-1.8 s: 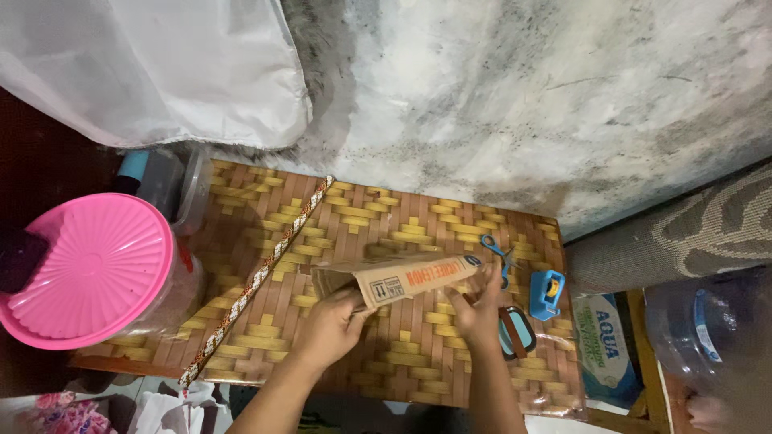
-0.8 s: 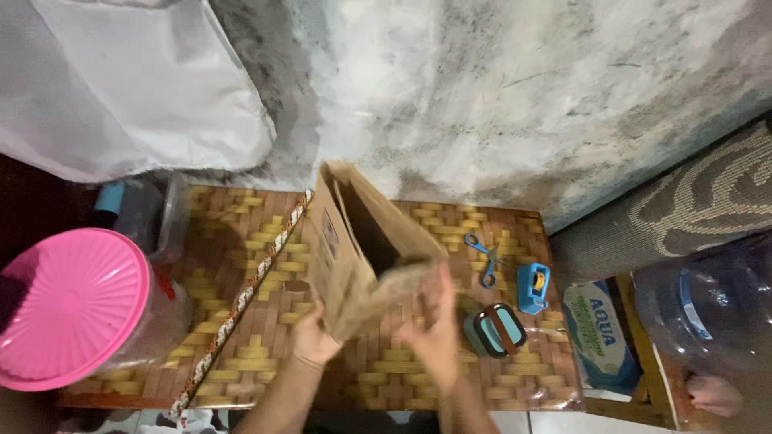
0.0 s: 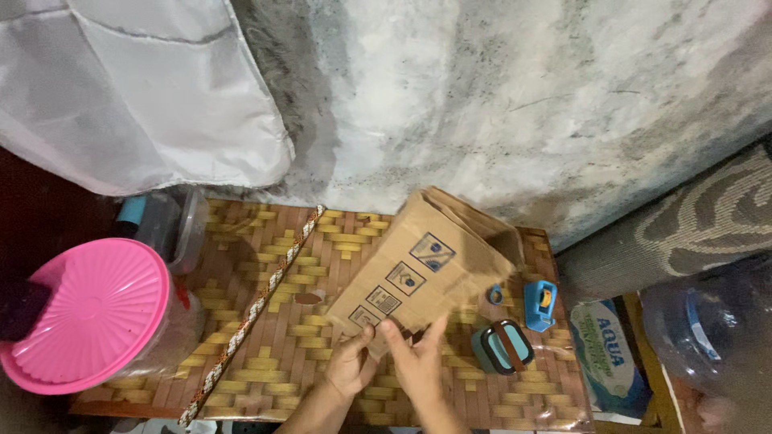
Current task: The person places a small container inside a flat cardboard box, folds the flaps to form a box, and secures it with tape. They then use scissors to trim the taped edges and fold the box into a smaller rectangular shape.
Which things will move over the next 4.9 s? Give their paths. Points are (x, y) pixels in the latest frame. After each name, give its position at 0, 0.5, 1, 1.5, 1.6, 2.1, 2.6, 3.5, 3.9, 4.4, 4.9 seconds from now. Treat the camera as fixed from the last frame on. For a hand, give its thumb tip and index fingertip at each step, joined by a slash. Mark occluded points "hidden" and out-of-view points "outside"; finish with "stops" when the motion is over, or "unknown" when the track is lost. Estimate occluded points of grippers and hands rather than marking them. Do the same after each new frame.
brown printed cardboard sheet: (422, 268) (409, 268) (423, 261) (399, 252) (403, 251) (408, 248) (410, 243) (385, 255) (373, 326) (372, 331) (374, 289)
left hand: (366, 329)/(377, 300) (332, 319)/(379, 300) (334, 302)/(341, 307) (327, 296)/(341, 283) (346, 315)/(342, 296) (335, 315)/(331, 293) (328, 305)/(341, 319) (328, 293)/(327, 299) (315, 297)/(312, 275) (323, 285)/(302, 273) (331, 336)/(315, 324)
right hand: (391, 327)/(430, 299) (400, 322)/(450, 287) (464, 304)/(439, 287) (473, 300)/(434, 284) (463, 296)/(449, 282) (457, 307)/(442, 303) (479, 313)/(460, 288) (471, 309)/(478, 305) (444, 317)/(453, 291) (449, 359)/(427, 352) (421, 328)/(442, 328)

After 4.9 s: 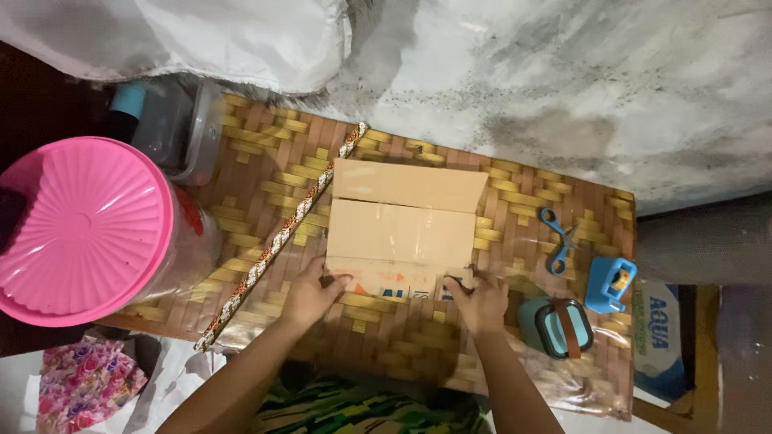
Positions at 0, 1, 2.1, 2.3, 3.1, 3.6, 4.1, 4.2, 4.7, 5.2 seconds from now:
brown printed cardboard sheet: (404, 231) (397, 245) (411, 247) (417, 248) (414, 291) (435, 240) (440, 212) (440, 216) (426, 231) (426, 231)
left hand: (350, 278)/(332, 259) (332, 315)/(339, 268) (354, 309)/(355, 294) (367, 339)/(370, 320) (325, 285)/(357, 275) (375, 242)/(363, 247) (378, 227)/(367, 225) (378, 232)/(366, 230) (353, 265)/(351, 264) (357, 254)/(354, 253)
right hand: (447, 283)/(469, 286) (462, 290)/(474, 249) (396, 386)/(410, 314) (430, 316)/(423, 289) (466, 335)/(456, 311) (469, 282)/(473, 274) (468, 267)/(477, 258) (472, 279)/(478, 265) (467, 300)/(460, 295) (502, 219)/(528, 201)

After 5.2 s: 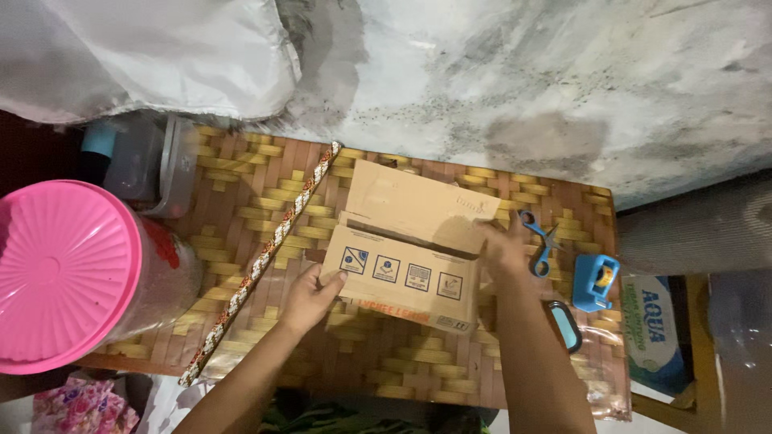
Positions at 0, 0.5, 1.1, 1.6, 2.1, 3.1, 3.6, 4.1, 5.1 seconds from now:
brown printed cardboard sheet: (410, 245) (404, 270) (415, 270) (435, 300) (402, 302) (406, 279) (399, 272) (411, 282) (405, 286)
left hand: (344, 276)/(342, 274) (341, 270)/(342, 270) (349, 280)/(353, 269) (368, 374)/(366, 343) (353, 295)/(350, 297) (354, 287)/(345, 273) (346, 280)/(342, 271) (348, 282)/(354, 282) (358, 290)/(349, 282)
right hand: (483, 225)/(508, 204) (466, 298)/(466, 294) (471, 294)/(492, 274) (492, 324)/(505, 303) (444, 330)/(447, 310) (455, 295)/(463, 288) (460, 304)/(488, 267) (440, 308)/(506, 264) (435, 321)/(467, 295)

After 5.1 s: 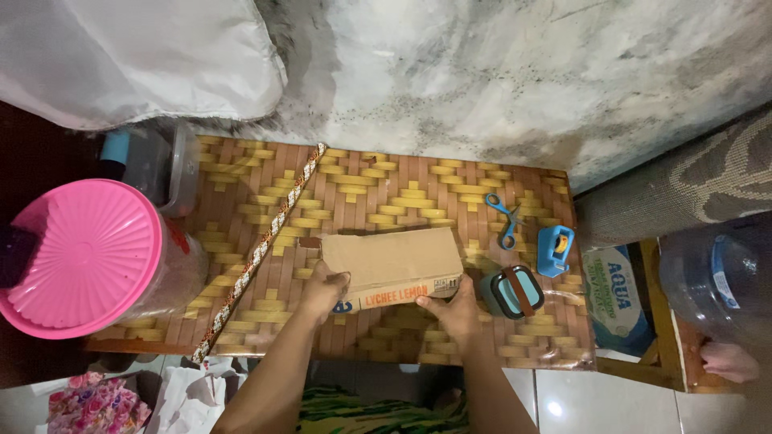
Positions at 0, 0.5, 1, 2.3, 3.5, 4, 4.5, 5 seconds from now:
left hand: (350, 274)/(341, 268) (346, 291)/(339, 289) (341, 322)/(343, 304) (385, 244)/(381, 197) (378, 312)/(376, 250) (381, 317)/(376, 253) (357, 298)/(369, 270) (359, 326)/(363, 276)
right hand: (419, 295)/(448, 272) (429, 294)/(435, 277) (433, 319)/(429, 310) (441, 350)/(425, 306) (429, 255)/(431, 223) (423, 341)/(422, 304) (423, 334)/(422, 298) (448, 299)/(449, 266)

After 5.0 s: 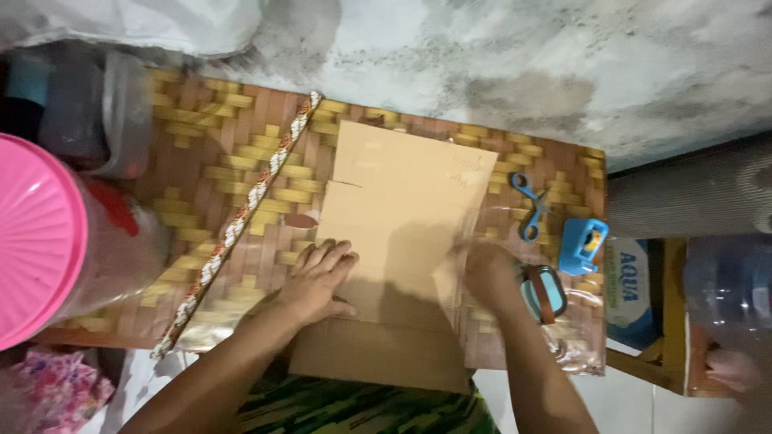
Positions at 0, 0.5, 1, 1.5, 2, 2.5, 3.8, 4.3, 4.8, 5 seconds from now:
blue-handled scissors: (532, 205) (558, 190) (347, 274) (328, 277) (348, 282) (403, 295) (501, 304) stops
left hand: (350, 311)/(358, 253) (337, 299)/(337, 237) (329, 305)/(332, 238) (327, 307)/(324, 236) (326, 307)/(323, 236) (325, 307)/(323, 234) (292, 313)/(331, 278) (320, 293)/(331, 277) (317, 294)/(334, 276) (328, 296)/(341, 275)
right hand: (452, 284)/(457, 247) (548, 200)/(559, 192) (338, 282)/(341, 278) (324, 280)/(326, 274) (340, 285)/(344, 282) (400, 300)/(397, 291) (472, 326)/(466, 291) (454, 303)/(443, 283) (449, 311)/(441, 288) (445, 306)/(443, 287)

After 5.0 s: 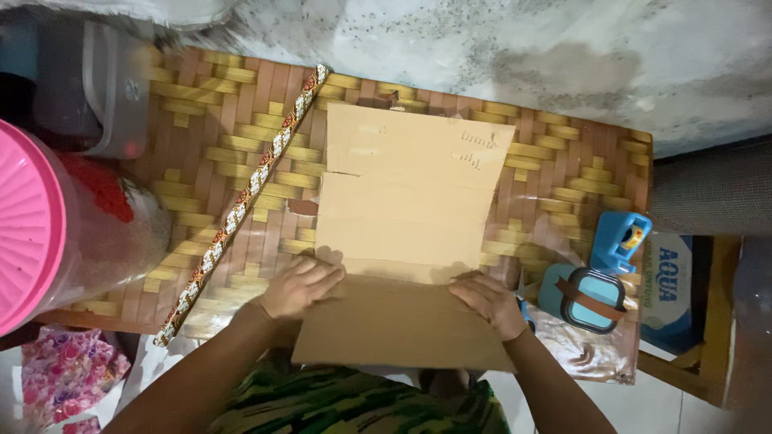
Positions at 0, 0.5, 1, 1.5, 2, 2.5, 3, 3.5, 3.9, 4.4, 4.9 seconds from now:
brown printed cardboard sheet: (404, 241) (412, 190) (413, 203) (408, 188) (409, 187) (397, 184) (390, 183) (386, 183) (395, 187) (387, 177) (382, 178)
left hand: (332, 289)/(346, 268) (345, 251)/(330, 244) (342, 281)/(328, 249) (357, 267)/(314, 241) (367, 253)/(322, 228) (353, 251)/(323, 236) (330, 239)/(305, 240) (331, 242)/(307, 236) (329, 218)/(313, 223) (315, 217)/(302, 220) (314, 214)/(302, 217)
right hand: (454, 305)/(453, 285) (450, 274)/(472, 257) (438, 297)/(437, 282) (435, 278)/(461, 256) (393, 263)/(463, 220) (377, 251)/(425, 209) (416, 227)/(434, 205) (427, 225)/(465, 199) (451, 233)/(469, 215) (430, 238)/(454, 221) (423, 237)/(461, 216)

